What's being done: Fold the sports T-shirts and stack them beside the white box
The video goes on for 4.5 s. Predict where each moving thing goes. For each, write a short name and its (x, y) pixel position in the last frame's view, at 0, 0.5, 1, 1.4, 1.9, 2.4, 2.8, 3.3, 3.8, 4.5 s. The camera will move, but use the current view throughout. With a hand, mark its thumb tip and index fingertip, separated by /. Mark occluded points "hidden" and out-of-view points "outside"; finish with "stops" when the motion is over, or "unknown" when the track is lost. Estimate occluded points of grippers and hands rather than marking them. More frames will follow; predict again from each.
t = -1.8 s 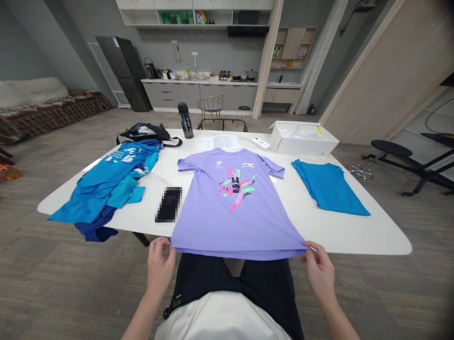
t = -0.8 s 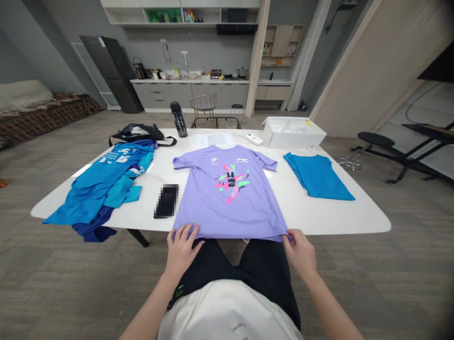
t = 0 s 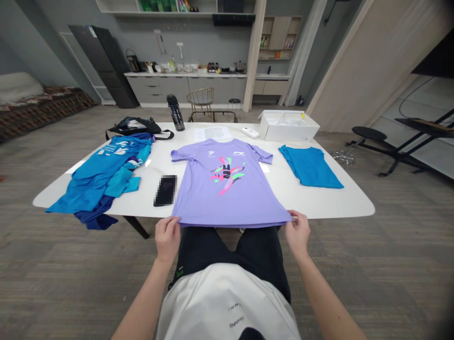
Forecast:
purple sports T-shirt: (227, 181) (224, 183) (225, 178) (224, 184) (225, 182) (229, 179) (229, 174) (228, 177) (227, 170) (225, 166)
left hand: (176, 222)/(181, 218) (172, 232)/(175, 231) (180, 186)/(184, 182) (187, 149)/(182, 150) (189, 149)/(187, 151) (189, 140)/(188, 142) (193, 138)/(189, 143) (212, 134)/(211, 134) (194, 135)/(190, 133) (180, 140)/(178, 144)
right hand: (290, 219)/(287, 211) (289, 228)/(282, 221) (275, 186)/(276, 182) (265, 158)/(266, 157) (274, 148)/(273, 152) (277, 139)/(279, 142) (264, 137)/(266, 138) (237, 136)/(238, 137) (231, 136)/(232, 133) (190, 139)/(188, 141)

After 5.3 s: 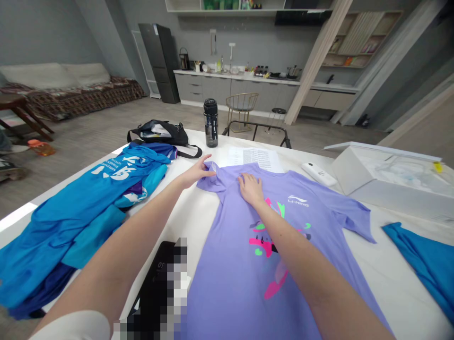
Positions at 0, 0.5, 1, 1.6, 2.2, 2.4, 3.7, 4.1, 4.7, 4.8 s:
purple sports T-shirt: (277, 246) (276, 246) (275, 245) (271, 246) (272, 256) (275, 275) (300, 338) (264, 257) (264, 253) (264, 252)
left hand: (216, 173)/(212, 155) (208, 173)/(205, 159) (212, 177)/(200, 161) (206, 182)/(203, 165) (220, 203)/(224, 190) (242, 265)/(244, 240) outside/(220, 327) (241, 176)/(239, 172) (211, 172)/(209, 166) (207, 172)/(204, 166)
right hand: (239, 178)/(241, 173) (239, 178)/(241, 174) (233, 182)/(239, 173) (242, 183)/(246, 176) (319, 223)/(323, 211) (318, 277)/(315, 252) outside (297, 192)/(299, 188) (327, 199)/(326, 193) (333, 202)/(334, 195)

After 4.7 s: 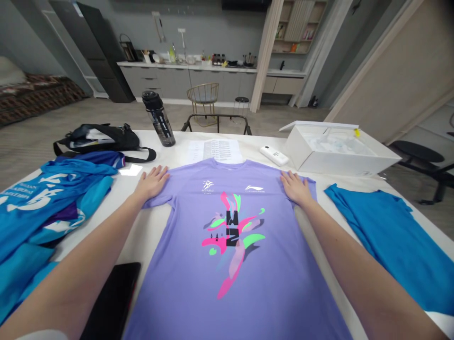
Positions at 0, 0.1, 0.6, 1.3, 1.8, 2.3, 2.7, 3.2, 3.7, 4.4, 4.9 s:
purple sports T-shirt: (233, 241) (233, 240) (233, 238) (234, 232) (233, 234) (232, 233) (235, 242) (238, 248) (221, 275) (214, 266) (215, 276)
left hand: (168, 174)/(167, 167) (163, 174)/(161, 168) (204, 179)/(206, 175) (225, 181)/(223, 170) (233, 192)/(231, 180) (286, 237)/(292, 231) outside outside outside outside outside
right hand: (281, 176)/(281, 171) (287, 177)/(288, 172) (287, 176)/(288, 170) (253, 173)/(254, 165) (240, 193)/(242, 180) (303, 174)/(304, 170) (302, 176)/(307, 176) (304, 168)/(302, 170) unknown

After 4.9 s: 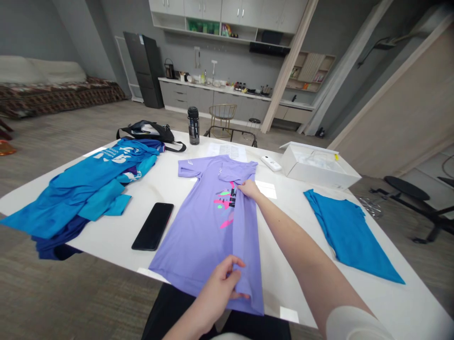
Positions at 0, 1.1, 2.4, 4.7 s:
purple sports T-shirt: (220, 215) (219, 214) (221, 207) (235, 215)
left hand: (241, 270)/(243, 266) (254, 268)/(252, 243) (195, 244)/(198, 232) (211, 275)/(220, 262)
right hand: (238, 187)/(241, 191) (237, 182)/(238, 178) (234, 161)/(238, 158) (243, 165)/(244, 166)

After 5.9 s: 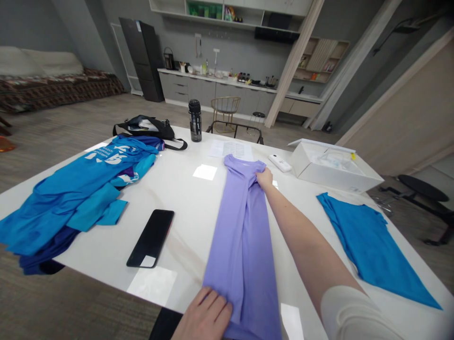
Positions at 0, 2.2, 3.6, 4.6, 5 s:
purple sports T-shirt: (245, 227) (243, 211) (249, 238) (252, 248) (259, 214)
left hand: (226, 309)/(233, 307) (238, 268)/(240, 254) (213, 324)/(236, 306) outside (245, 213)/(247, 216)
right hand: (255, 173)/(258, 170) (247, 157)/(248, 155) (260, 336)/(243, 309) outside/(274, 337) (291, 226)/(282, 228)

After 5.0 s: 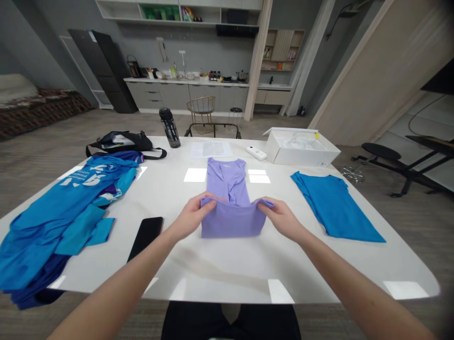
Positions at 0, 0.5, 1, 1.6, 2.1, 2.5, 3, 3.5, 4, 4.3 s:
purple sports T-shirt: (230, 200) (227, 184) (228, 184) (226, 185) (227, 184) (235, 164) (416, 209) (373, 207) (333, 208) (331, 208)
left hand: (216, 202)/(220, 204) (216, 158)/(217, 156) (223, 164)/(226, 159) (216, 164)/(211, 157) (217, 162)/(215, 160) (220, 144)/(218, 142) (329, 146)/(306, 143) (349, 170)/(340, 169) (304, 174)/(302, 171) (297, 172)/(298, 165)
right hand: (257, 203)/(252, 207) (238, 161)/(237, 161) (232, 162)/(234, 156) (235, 163)/(239, 158) (237, 165)/(239, 164) (253, 149)/(252, 146) (441, 149)/(407, 146) (383, 172)/(379, 172) (334, 178)/(335, 178) (339, 179)/(347, 170)

